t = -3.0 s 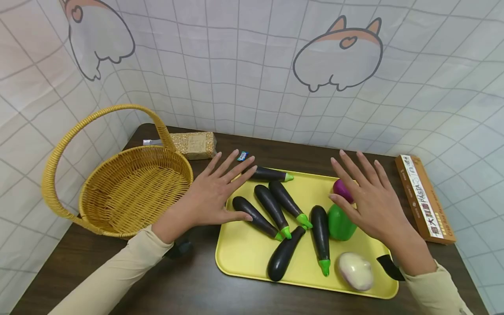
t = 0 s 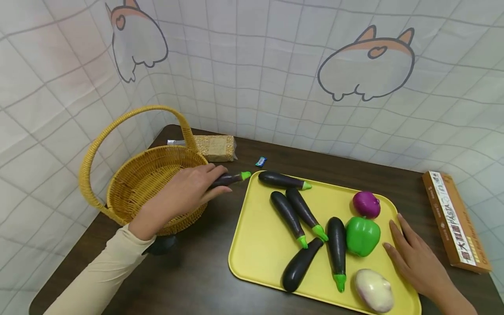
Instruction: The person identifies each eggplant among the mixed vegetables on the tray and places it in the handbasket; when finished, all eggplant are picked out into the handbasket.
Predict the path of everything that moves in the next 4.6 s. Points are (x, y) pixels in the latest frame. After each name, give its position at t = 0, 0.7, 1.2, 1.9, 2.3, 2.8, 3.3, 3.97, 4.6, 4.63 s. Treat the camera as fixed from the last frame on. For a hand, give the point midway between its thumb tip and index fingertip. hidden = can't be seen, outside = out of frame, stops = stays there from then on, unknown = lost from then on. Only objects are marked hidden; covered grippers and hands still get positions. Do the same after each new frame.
dark purple eggplant with green stem: (216, 182) (175, 161) (156, 164) (154, 173) (155, 173) (153, 178) stops
dark purple eggplant with green stem: (287, 216) (287, 216) (287, 216) (287, 216) (287, 216) (287, 216) (287, 216) (290, 219) (283, 228) (283, 228)
left hand: (228, 182) (188, 163) (175, 161) (173, 169) (177, 166) (203, 159) (264, 192) (287, 212) (284, 227) (283, 226)

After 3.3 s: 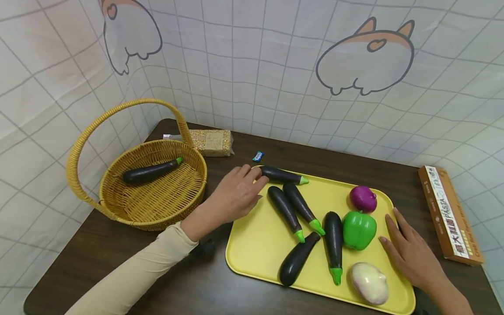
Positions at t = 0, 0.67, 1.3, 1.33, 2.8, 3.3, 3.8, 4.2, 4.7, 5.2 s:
dark purple eggplant with green stem: (285, 211) (287, 215) (280, 224) (280, 224) (258, 202) (230, 177) (197, 166) (183, 164) (175, 165) (167, 166)
left hand: (261, 188) (284, 207) (281, 222) (281, 222) (260, 202) (237, 178) (208, 166) (195, 164) (187, 165) (178, 163)

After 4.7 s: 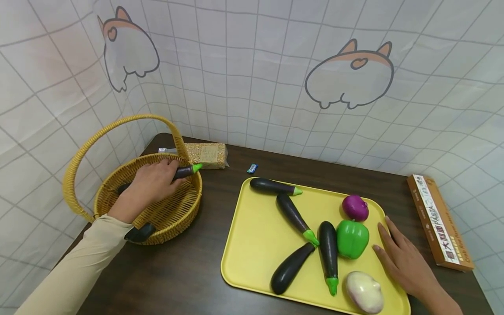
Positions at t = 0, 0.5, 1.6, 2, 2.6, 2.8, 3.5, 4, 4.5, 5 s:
dark purple eggplant with green stem: (171, 176) (162, 178) (161, 185) (160, 190) stops
left hand: (182, 176) (173, 175) (172, 179) (177, 177) (207, 173) (222, 175) (266, 183) (277, 185) (277, 189) (272, 185)

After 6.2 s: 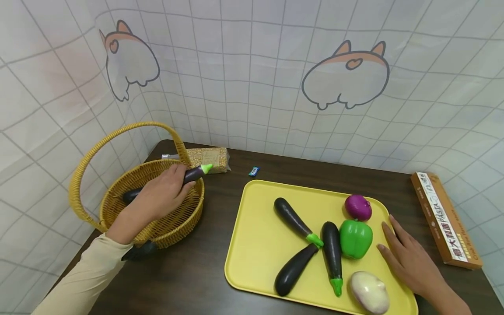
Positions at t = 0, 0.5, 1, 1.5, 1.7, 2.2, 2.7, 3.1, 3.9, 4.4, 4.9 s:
dark purple eggplant with green stem: (181, 179) (164, 194) (166, 198) (168, 203) (165, 207) stops
dark purple eggplant with green stem: (296, 220) (296, 220) (296, 220) (296, 220) (296, 220) (296, 220) (296, 220) (296, 220) (297, 223) (290, 229) (277, 226)
left hand: (192, 180) (176, 192) (177, 196) (182, 199) (181, 199) (195, 190) (233, 193) (273, 211) (304, 225) (294, 229) (284, 225)

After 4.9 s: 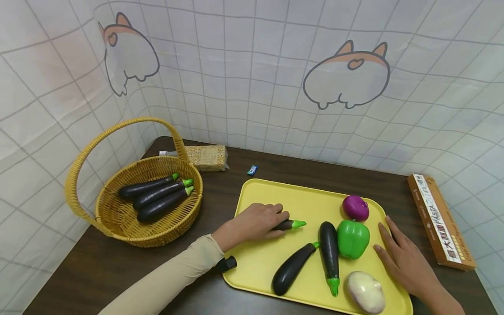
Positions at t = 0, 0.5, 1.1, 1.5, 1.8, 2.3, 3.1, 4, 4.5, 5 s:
dark purple eggplant with green stem: (276, 225) (261, 211) (214, 187) (180, 192) (172, 201) (172, 206) (168, 212) stops
dark purple eggplant with green stem: (294, 267) (294, 267) (294, 267) (294, 267) (294, 267) (294, 267) (294, 267) (294, 267) (297, 269) (284, 251)
left hand: (282, 225) (269, 210) (230, 185) (197, 189) (188, 194) (188, 199) (191, 189) (290, 239) (302, 258) (288, 245)

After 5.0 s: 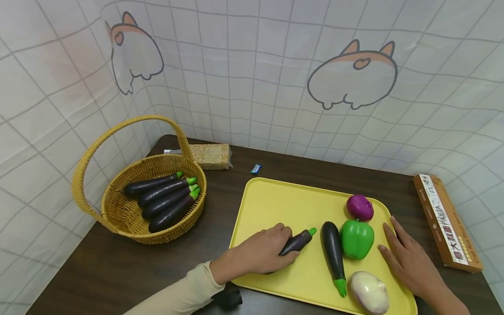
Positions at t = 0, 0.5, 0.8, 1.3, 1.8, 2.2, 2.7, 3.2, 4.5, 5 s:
dark purple eggplant with green stem: (287, 250) (252, 214) (213, 195) (177, 202) (176, 211) (175, 213) (175, 213) (175, 213) (175, 213) hidden
dark purple eggplant with green stem: (333, 255) (333, 255) (333, 255) (333, 255) (333, 255) (333, 255) (333, 255) (335, 255) (261, 203) (222, 189)
left hand: (291, 244) (259, 209) (224, 190) (188, 196) (188, 201) (206, 190) (294, 230) (334, 261) (273, 201) (240, 186)

